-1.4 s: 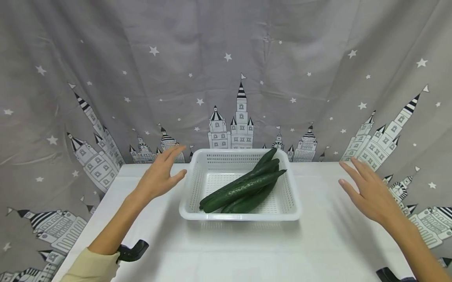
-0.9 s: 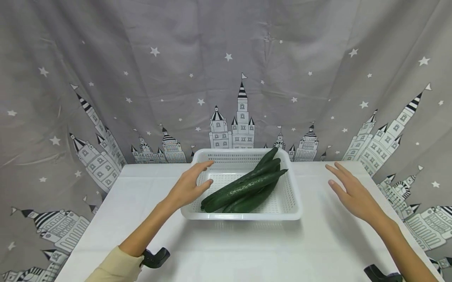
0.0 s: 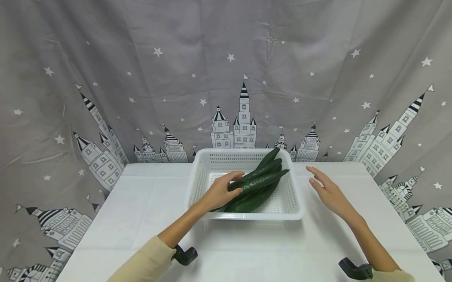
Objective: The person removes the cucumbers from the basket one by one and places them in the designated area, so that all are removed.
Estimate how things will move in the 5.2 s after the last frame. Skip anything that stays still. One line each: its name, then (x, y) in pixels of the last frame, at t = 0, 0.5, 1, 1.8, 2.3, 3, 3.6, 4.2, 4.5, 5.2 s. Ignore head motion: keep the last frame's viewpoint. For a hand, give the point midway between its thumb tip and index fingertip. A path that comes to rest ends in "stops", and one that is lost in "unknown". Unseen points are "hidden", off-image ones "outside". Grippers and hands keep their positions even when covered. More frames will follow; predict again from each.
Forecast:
dark green cucumber: (246, 187) (247, 186) (247, 187) (247, 189) (238, 177) (190, 167) (170, 187) (172, 196) (173, 200) (175, 205)
left hand: (235, 182) (240, 185) (240, 187) (240, 189) (232, 175) (183, 162) (164, 178) (166, 188) (168, 191) (170, 196)
right hand: (300, 172) (289, 174) (285, 171) (286, 170) stops

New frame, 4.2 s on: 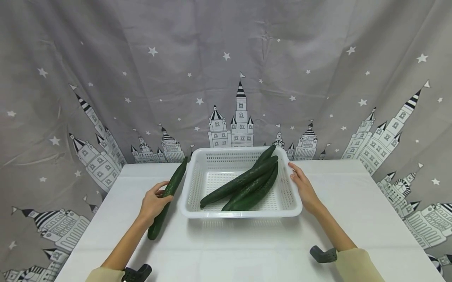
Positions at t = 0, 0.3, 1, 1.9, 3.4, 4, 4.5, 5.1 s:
dark green cucumber: (168, 196) (170, 200) (172, 205) (173, 212) stops
dark green cucumber: (239, 182) (239, 182) (239, 182) (239, 182) (238, 180) (238, 179) (223, 162) (167, 170)
left hand: (163, 189) (165, 191) (167, 196) (166, 185) (237, 177) (236, 174) (219, 154) (164, 158)

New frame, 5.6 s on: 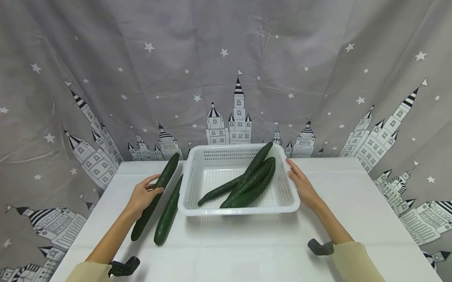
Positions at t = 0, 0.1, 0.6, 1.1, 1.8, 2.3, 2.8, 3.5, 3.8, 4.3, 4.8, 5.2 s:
dark green cucumber: (250, 169) (250, 169) (250, 169) (250, 169) (250, 169) (250, 169) (250, 169) (250, 171) (249, 173) (236, 166) (201, 158) (169, 163)
left hand: (154, 180) (154, 183) (159, 188) (160, 189) (173, 164) (223, 174) (243, 180) (244, 179) (243, 178) (233, 163) (197, 150) (164, 153)

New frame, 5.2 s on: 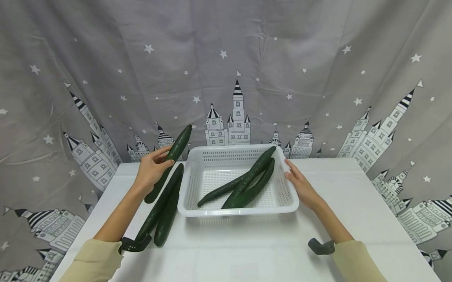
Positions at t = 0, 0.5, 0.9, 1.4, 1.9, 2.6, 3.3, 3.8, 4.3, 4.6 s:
dark green cucumber: (169, 163) (155, 181) (154, 189) (153, 194) stops
left hand: (164, 154) (151, 169) (150, 177) (149, 182) (151, 184) (150, 183) (159, 162) (191, 159) (224, 164) (236, 168)

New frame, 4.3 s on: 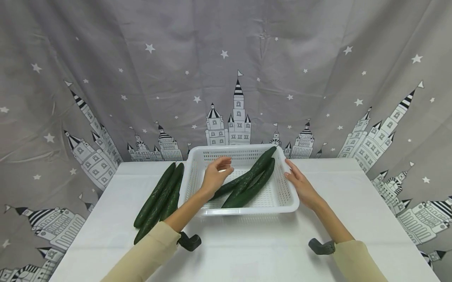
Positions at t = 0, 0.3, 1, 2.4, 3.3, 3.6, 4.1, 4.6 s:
dark green cucumber: (249, 177) (249, 177) (249, 177) (246, 172) (220, 154) (201, 154) (171, 160) (155, 171)
left hand: (224, 164) (236, 168) (244, 174) (240, 167) (216, 145) (197, 145) (167, 152) (150, 160)

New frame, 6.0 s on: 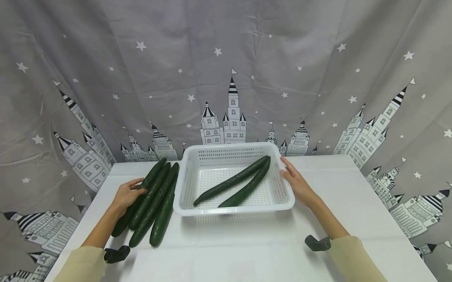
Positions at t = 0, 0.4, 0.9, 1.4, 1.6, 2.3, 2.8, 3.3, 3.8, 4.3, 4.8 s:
left hand: (137, 184) (137, 186) (137, 187) (137, 187) (136, 185) (157, 170) (195, 170) (228, 178) (243, 179) (245, 181) (246, 183)

